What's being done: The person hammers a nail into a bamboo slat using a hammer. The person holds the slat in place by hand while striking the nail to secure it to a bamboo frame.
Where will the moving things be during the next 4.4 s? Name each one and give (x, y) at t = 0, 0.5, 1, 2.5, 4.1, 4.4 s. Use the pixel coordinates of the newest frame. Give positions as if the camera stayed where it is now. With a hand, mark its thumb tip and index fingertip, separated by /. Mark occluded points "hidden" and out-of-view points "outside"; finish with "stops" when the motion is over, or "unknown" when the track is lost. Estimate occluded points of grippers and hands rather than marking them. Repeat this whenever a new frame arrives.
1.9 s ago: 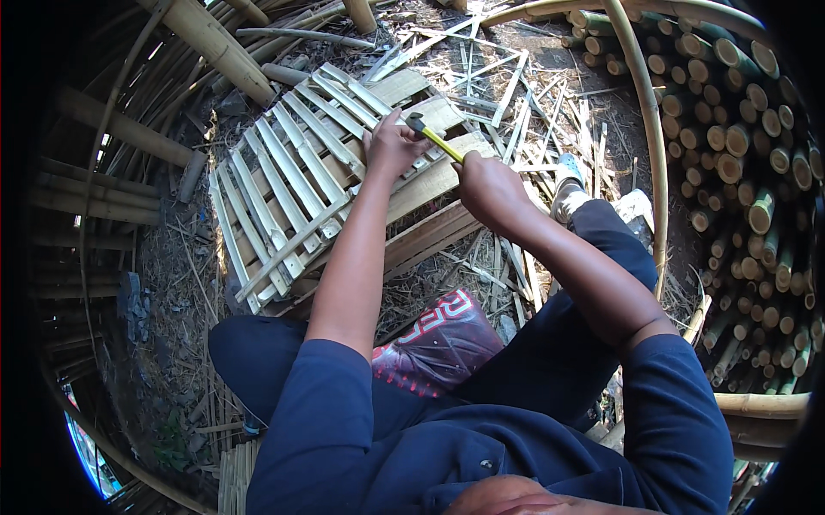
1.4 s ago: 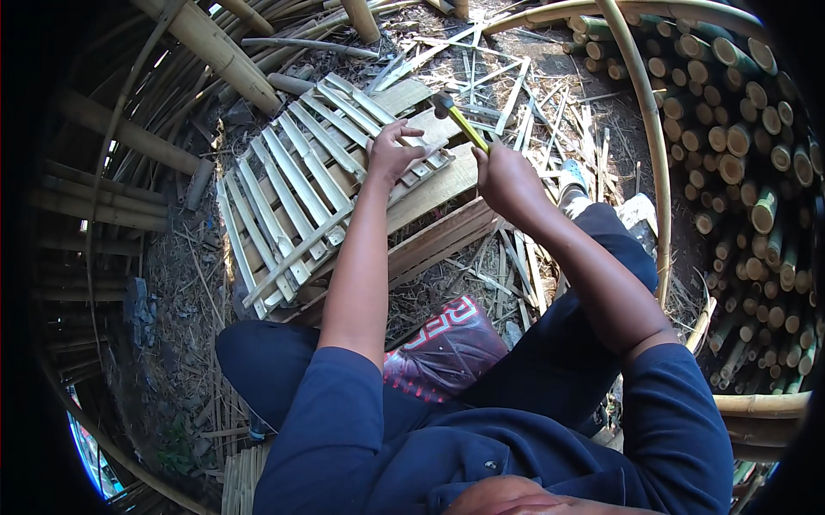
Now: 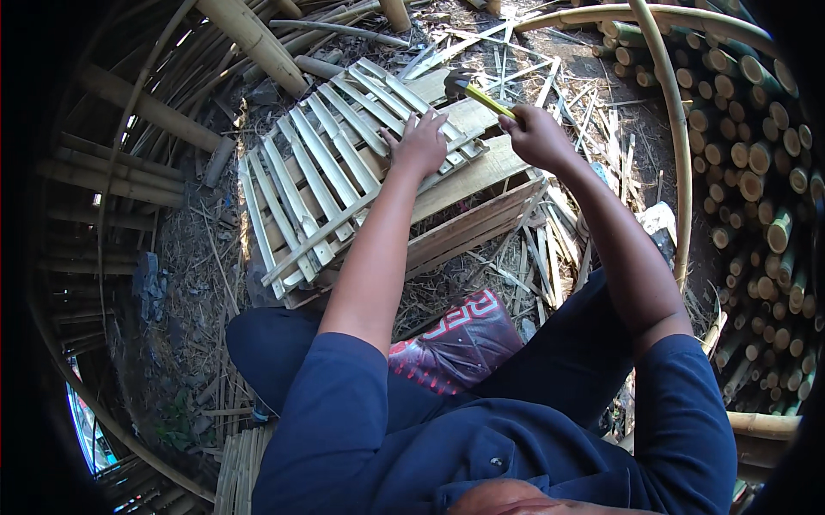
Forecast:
claw hammer with yellow handle: (489, 102) (487, 105) (499, 120) (484, 131) (490, 137) (483, 131)
left hand: (436, 132)/(442, 115) (439, 131)/(440, 110) (436, 135)/(438, 114) (451, 152)/(442, 151) stops
right hand: (499, 118)/(512, 129) (494, 118)/(516, 144) (500, 130)/(530, 158) (488, 146)/(516, 157) stops

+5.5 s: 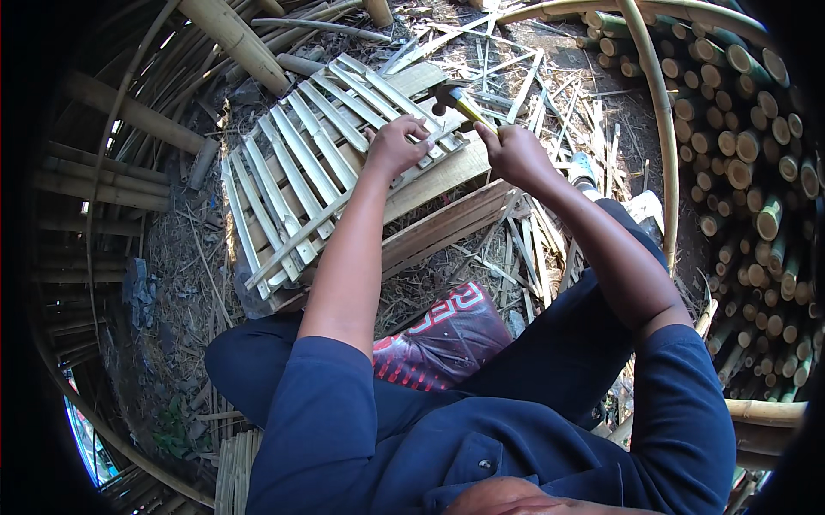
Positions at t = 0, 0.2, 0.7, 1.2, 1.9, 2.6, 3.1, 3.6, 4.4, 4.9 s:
claw hammer with yellow handle: (472, 115) (474, 108) (474, 112) (474, 112) (467, 118) (483, 91) (484, 92) (486, 80) (497, 90) (506, 95)
left hand: (430, 145)/(422, 144) (432, 145)/(423, 142) (432, 145)/(424, 142) (430, 145)/(422, 145) (431, 144)/(424, 143) (429, 143)/(423, 143) (427, 144)/(420, 132) (427, 181)/(412, 139) (433, 194)/(403, 141) (438, 212)/(414, 153)
right hand: (474, 125)/(501, 157) (476, 117)/(502, 155) (474, 114)/(504, 145) (472, 117)/(502, 153) (470, 122)/(502, 154) (478, 99)/(501, 134) (482, 100)/(501, 134) (487, 89)/(506, 126) (501, 99)/(516, 136) (511, 107)/(527, 141)

